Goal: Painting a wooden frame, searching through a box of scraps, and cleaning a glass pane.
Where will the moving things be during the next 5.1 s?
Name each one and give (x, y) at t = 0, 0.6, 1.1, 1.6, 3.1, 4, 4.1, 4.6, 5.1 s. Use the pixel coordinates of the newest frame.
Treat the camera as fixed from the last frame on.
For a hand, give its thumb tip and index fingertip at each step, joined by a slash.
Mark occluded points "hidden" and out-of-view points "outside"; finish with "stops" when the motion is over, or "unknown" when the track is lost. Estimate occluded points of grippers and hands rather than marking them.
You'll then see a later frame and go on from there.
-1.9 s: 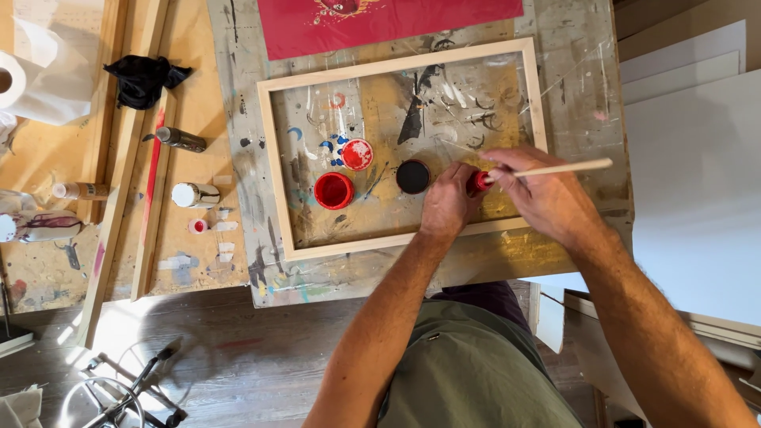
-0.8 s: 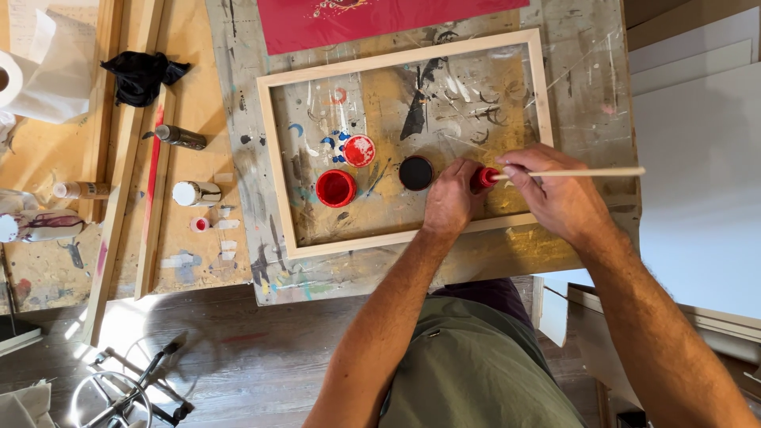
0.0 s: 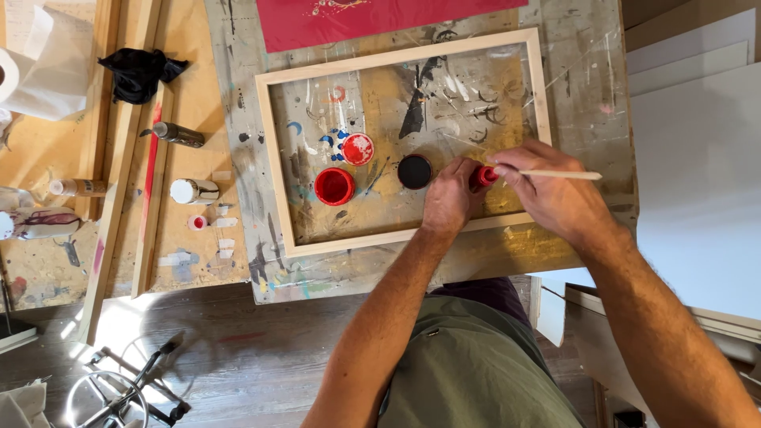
long wooden stirring stick: (547, 174) (540, 177) (537, 176) (533, 174) (588, 157) (548, 128) stops
left hand: (487, 189)/(480, 166) (487, 189)/(481, 166) (487, 190)/(480, 167) (486, 190)/(479, 169) (490, 190)/(482, 167) (487, 193)/(475, 159) (481, 195)/(469, 160) (490, 265)/(492, 252) (492, 267)/(491, 250)
right hand: (502, 162)/(491, 159) (508, 168)/(493, 161) (501, 165)/(486, 158) (496, 167)/(482, 158) (509, 162)/(508, 147) (602, 207)/(585, 175) (596, 217)/(594, 185) (571, 202)/(582, 169) (567, 252)/(593, 211)

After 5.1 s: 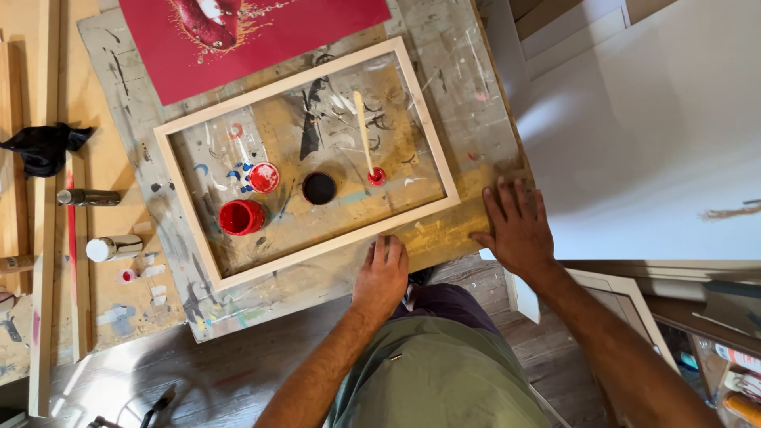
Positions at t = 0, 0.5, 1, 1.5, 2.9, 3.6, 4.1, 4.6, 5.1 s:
left hand: (406, 262)/(399, 245) (401, 252)/(421, 248) (409, 293)/(381, 255) (389, 294)/(351, 267) (310, 311)/(302, 327) (274, 332)/(274, 336) (266, 330)/(266, 331) (273, 332)/(268, 333) (277, 330)/(272, 330)
right hand: (471, 233)/(483, 191) (534, 221)/(486, 227) (511, 265)/(510, 219) (480, 270)/(502, 222) (306, 237)/(336, 248) (275, 208)/(235, 148) (277, 190)/(233, 148) (273, 198)/(241, 170) (276, 198)/(256, 178)

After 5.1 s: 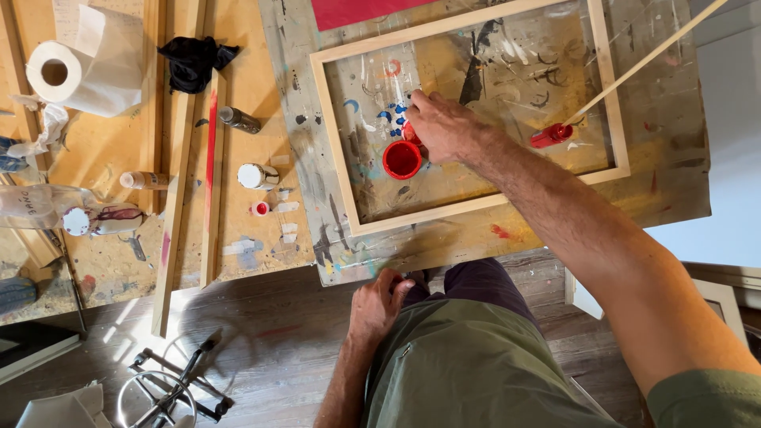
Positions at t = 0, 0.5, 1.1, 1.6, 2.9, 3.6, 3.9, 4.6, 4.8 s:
large red paint jar: (402, 159) (402, 159) (402, 159) (402, 159) (402, 159) (398, 158) (390, 162) stops
black jar lid: (481, 140) (481, 140) (481, 140) (481, 140) (476, 140) (426, 146) (397, 157) (389, 163) (390, 160)
red and white inner lid: (411, 131) (480, 136) (480, 139) (479, 138) (475, 140) (423, 146) hidden hidden hidden
left hand: (412, 284)/(399, 284) (421, 280)/(409, 279) (422, 280)/(409, 280) (423, 281)/(409, 281) (423, 278)/(410, 277) (414, 175)/(367, 136) (412, 177)/(366, 136) (415, 175)/(372, 136) (415, 174)/(373, 135)
right hand: (438, 144)/(418, 120) (471, 159)/(489, 114) (487, 166)/(494, 134) (483, 166)/(486, 142) (471, 160)/(474, 116) (417, 176)/(407, 114) (399, 187)/(386, 137) (404, 184)/(377, 152) (403, 185)/(377, 148)

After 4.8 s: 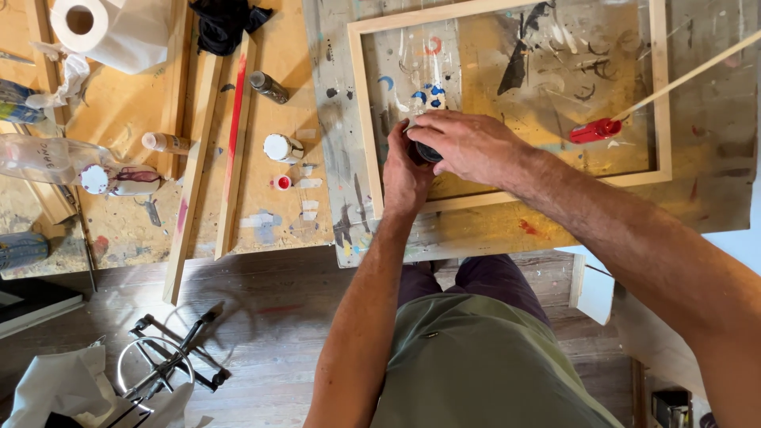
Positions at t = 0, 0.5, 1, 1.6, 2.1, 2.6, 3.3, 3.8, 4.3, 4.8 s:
large red paint jar: (420, 150) (429, 144) (472, 140) (509, 148) (518, 177) (517, 148) (496, 164) (494, 153) (492, 144) (490, 135)
black jar lid: (427, 147) (442, 133) (489, 107) (552, 111) (575, 135) (558, 96) (524, 121) (537, 182) (497, 199) (493, 122)
left hand: (447, 165)/(409, 121) (447, 162)/(427, 125) (501, 161)/(473, 123) (542, 201)/(535, 152) (541, 217)/(563, 163) (549, 194)/(533, 142) (551, 195)/(508, 153) (519, 227)/(516, 194) (496, 242)/(493, 194) (414, 200)/(411, 193)
right hand: (437, 175)/(414, 134) (433, 158)/(428, 112) (465, 98)/(461, 100) (563, 73)/(499, 76) (557, 109)/(520, 133) (520, 94)/(507, 104) (506, 119)/(496, 125) (502, 186)/(498, 168) (468, 211)/(467, 185) (460, 133)/(482, 100)

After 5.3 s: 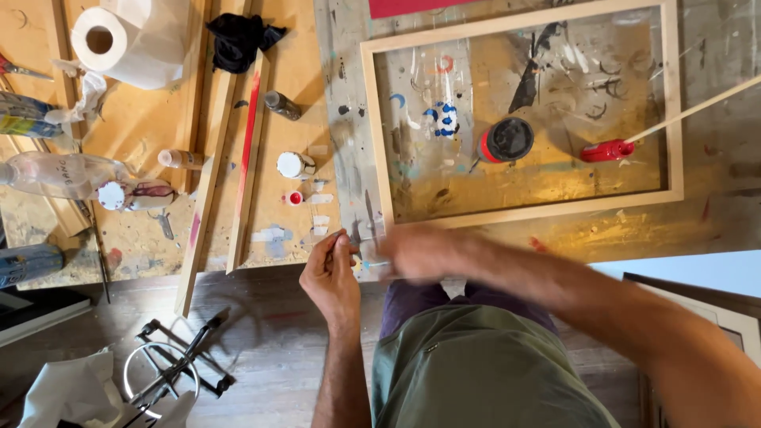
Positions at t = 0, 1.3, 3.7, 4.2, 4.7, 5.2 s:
left hand: (343, 236)/(344, 232) (583, 225)/(596, 220) unknown
right hand: (377, 268)/(379, 251) (734, 252)/(693, 225) outside outside outside outside

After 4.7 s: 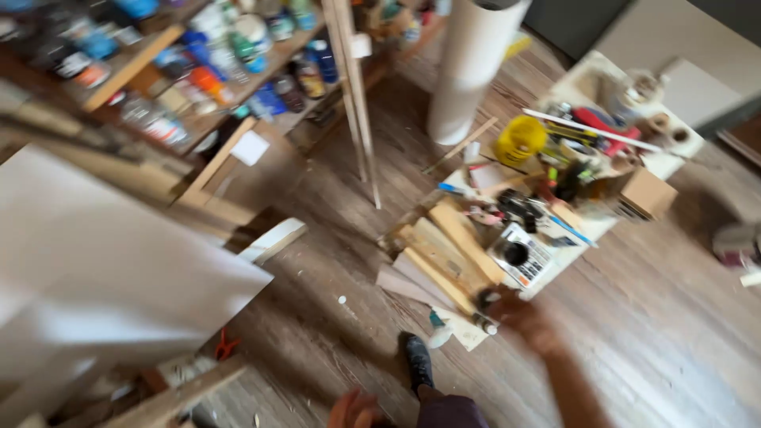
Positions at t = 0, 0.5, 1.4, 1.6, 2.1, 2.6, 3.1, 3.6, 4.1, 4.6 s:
right hand: (504, 309)/(495, 296) outside outside outside outside outside outside outside outside outside

